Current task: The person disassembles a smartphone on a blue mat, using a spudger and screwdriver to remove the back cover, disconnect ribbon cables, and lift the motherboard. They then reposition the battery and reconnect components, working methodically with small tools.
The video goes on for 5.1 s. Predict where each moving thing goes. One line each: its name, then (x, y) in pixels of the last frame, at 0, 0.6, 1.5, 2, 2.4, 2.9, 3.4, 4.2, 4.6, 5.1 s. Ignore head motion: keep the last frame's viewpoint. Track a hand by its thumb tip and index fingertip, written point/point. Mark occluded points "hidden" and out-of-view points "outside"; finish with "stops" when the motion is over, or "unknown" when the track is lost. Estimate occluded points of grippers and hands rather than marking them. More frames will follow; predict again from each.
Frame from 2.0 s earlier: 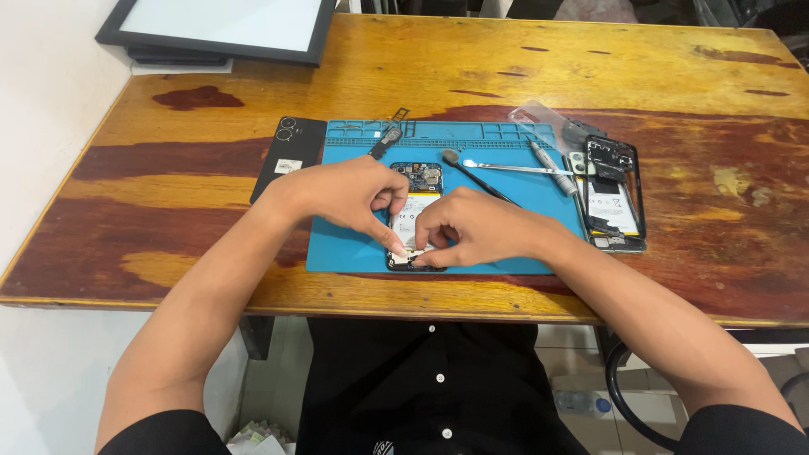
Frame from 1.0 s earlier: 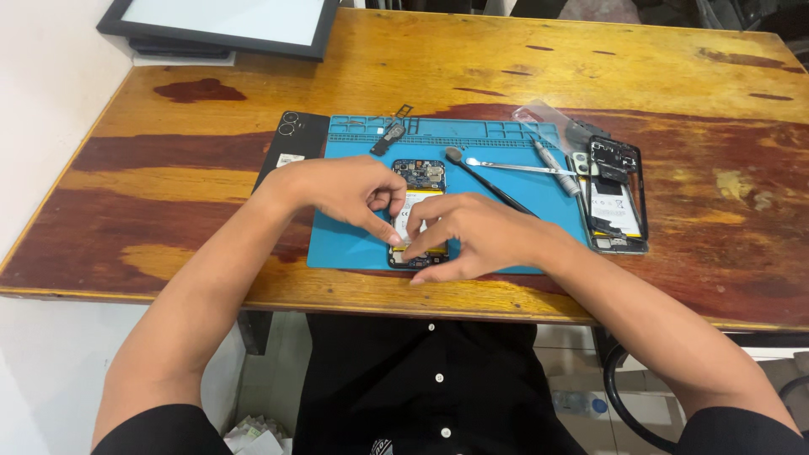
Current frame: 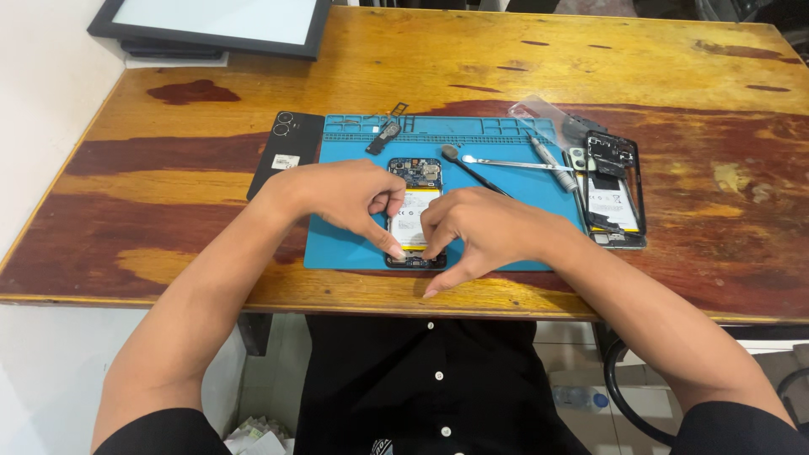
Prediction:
right hand: (434, 297)/(434, 262) (432, 297)/(434, 259) (425, 311)/(407, 266) (429, 313)/(413, 270) (443, 296)/(436, 258) (433, 297)/(433, 257) (430, 285)/(432, 261) (431, 288)/(437, 262) (433, 290)/(433, 263) (441, 290)/(435, 260)

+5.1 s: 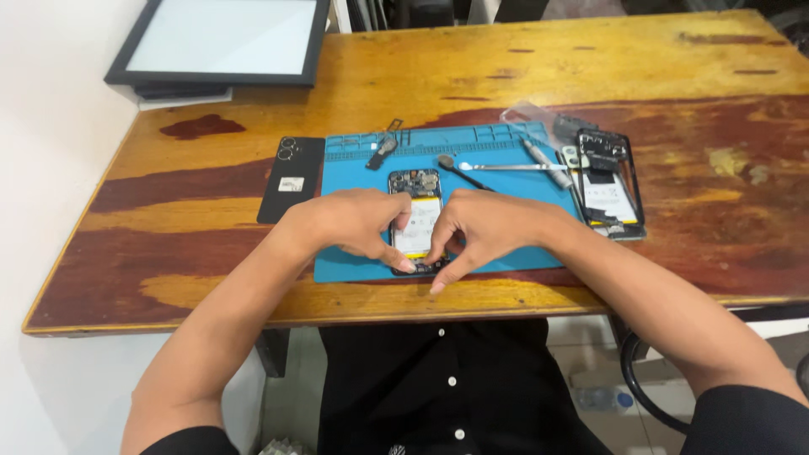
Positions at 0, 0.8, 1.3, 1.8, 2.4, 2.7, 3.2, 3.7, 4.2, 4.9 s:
black cleaning brush: (480, 185) (480, 185) (480, 185) (480, 185) (482, 201) (531, 215) stops
left hand: (405, 273)/(396, 224) (412, 241)/(387, 218) (389, 272)/(426, 194) (391, 293)/(440, 195) (415, 273)/(389, 196) (418, 273)/(380, 200) (381, 271)/(390, 198) (381, 268)/(390, 203) (377, 260)/(385, 208) (366, 264)/(369, 211)
right hand: (440, 293)/(434, 265) (504, 152)/(509, 137) (468, 206)/(486, 195) (473, 202)/(495, 195) (481, 204)/(480, 195) (484, 191)/(483, 183) (549, 130)/(550, 128) (508, 153)/(504, 149) (433, 215)/(420, 194) (395, 251)/(387, 211)

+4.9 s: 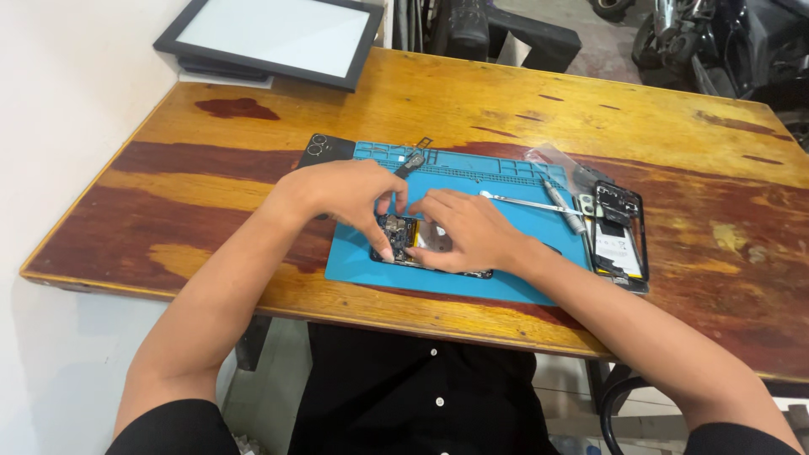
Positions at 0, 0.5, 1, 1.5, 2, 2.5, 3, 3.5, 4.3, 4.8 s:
right hand: (414, 256)/(412, 216) (421, 251)/(412, 226) (422, 248)/(416, 226) (421, 247)/(420, 227) (422, 247)/(424, 230) (421, 252)/(418, 231) (421, 249)/(415, 232) (424, 248)/(415, 234) (429, 257)/(422, 246) (430, 252)/(412, 245)

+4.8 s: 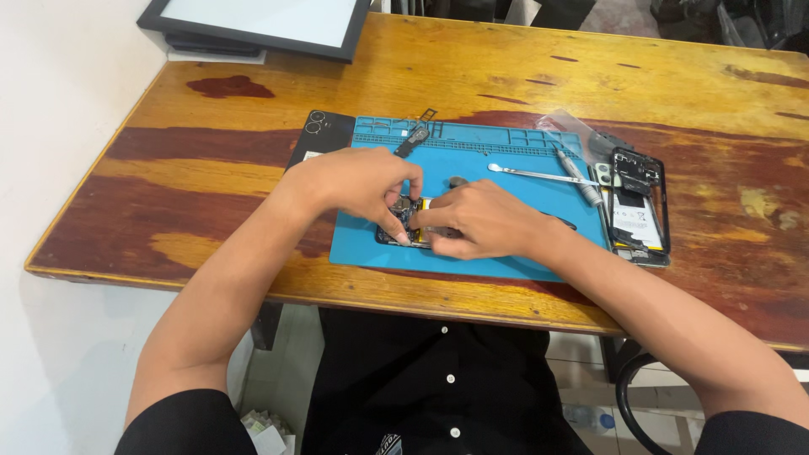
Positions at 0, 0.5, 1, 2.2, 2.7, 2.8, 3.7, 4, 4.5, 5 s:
flat metal spudger: (544, 174) (544, 174) (544, 174) (544, 174) (544, 174) (544, 174) (544, 174) (564, 171) (560, 159) (445, 168)
left hand: (400, 249)/(406, 198) (393, 252)/(409, 197) (398, 250)/(411, 198) (409, 252)/(424, 198) (421, 254)/(434, 191) (417, 245)/(431, 195) (411, 237)/(397, 210) (402, 223)/(391, 190) (401, 214)/(390, 185) (432, 175)/(431, 173)
right hand: (434, 240)/(415, 232) (433, 241)/(418, 235) (454, 232)/(441, 219) (514, 176)/(521, 169) (510, 204)/(518, 195) (511, 191)/(519, 184) (529, 174)/(536, 167) (538, 173)/(539, 167) (515, 166)/(521, 160) (454, 180)/(453, 171)

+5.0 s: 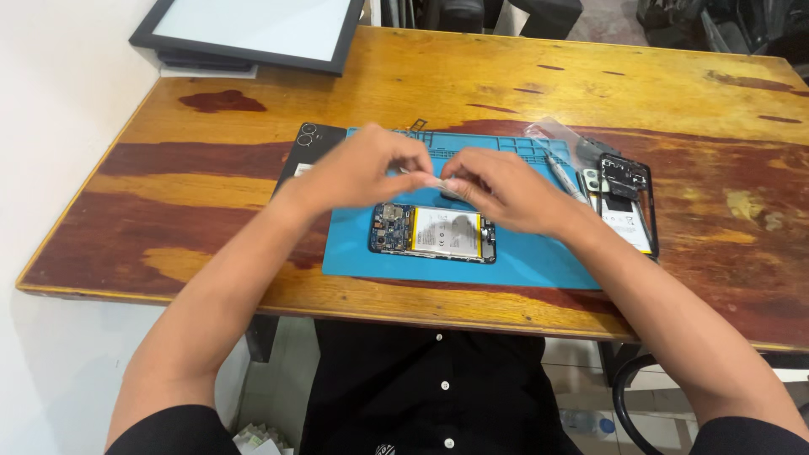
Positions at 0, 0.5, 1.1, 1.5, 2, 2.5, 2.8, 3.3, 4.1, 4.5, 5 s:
black cleaning brush: (505, 212) (505, 212) (505, 212) (505, 212) (505, 212) (505, 212) (505, 212) (505, 212) (509, 201) (503, 193) (501, 187)
flat metal spudger: (437, 183) (354, 172) (363, 187) (361, 196) (359, 195) (354, 193) (360, 196) (358, 192) (424, 197) (427, 202) (432, 197)
left hand: (429, 183)/(428, 181) (356, 179)/(341, 174) (356, 190)/(341, 186) (359, 191)/(332, 197) (354, 189)/(326, 200) (354, 192)/(337, 199) (349, 195)/(341, 198) (349, 189)/(341, 193) (399, 244)/(400, 221) (405, 237)/(407, 219) (413, 236)/(407, 212)
right hand: (451, 188)/(450, 178) (512, 219)/(517, 210) (511, 219)/(517, 210) (511, 219)/(516, 209) (511, 220)/(516, 211) (511, 218)/(516, 210) (510, 218)/(515, 208) (513, 218)/(515, 210) (518, 215)/(517, 205) (511, 207)/(512, 195) (508, 199)/(509, 187)

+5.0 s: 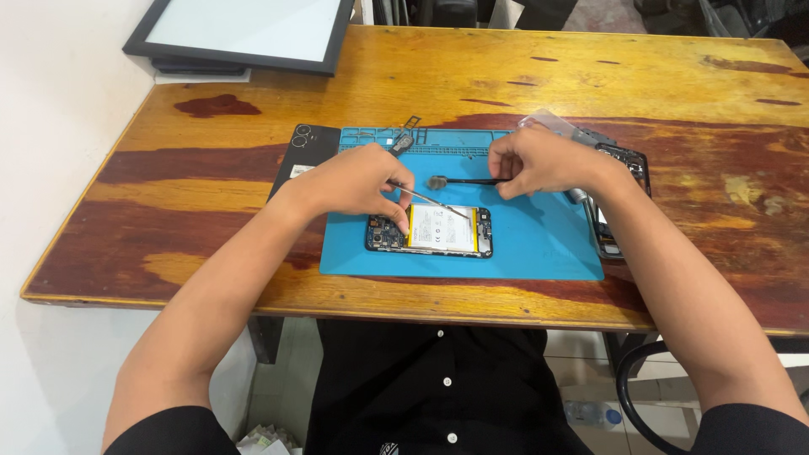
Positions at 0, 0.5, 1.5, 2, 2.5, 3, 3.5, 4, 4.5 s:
black cleaning brush: (493, 181) (494, 181) (465, 181) (458, 189) (461, 183) (456, 182) (474, 168) (480, 177) (478, 187)
flat metal spudger: (415, 193) (405, 205) (379, 167) (381, 168) (378, 168) (376, 170) (378, 162) (418, 165) (443, 166)
left hand: (406, 233)/(400, 209) (397, 231)/(402, 211) (388, 181)/(386, 175) (384, 219)/(354, 188) (384, 214)/(354, 187) (382, 214)/(352, 188) (391, 199)/(362, 179) (414, 172)/(404, 172) (431, 184)/(422, 170)
right hand: (501, 193)/(502, 181) (500, 193)/(500, 182) (470, 193)/(465, 183) (465, 198)/(460, 188) (469, 193)/(469, 188) (464, 192)/(463, 188) (485, 171)/(482, 170) (484, 186)/(486, 175) (463, 161)/(464, 162)

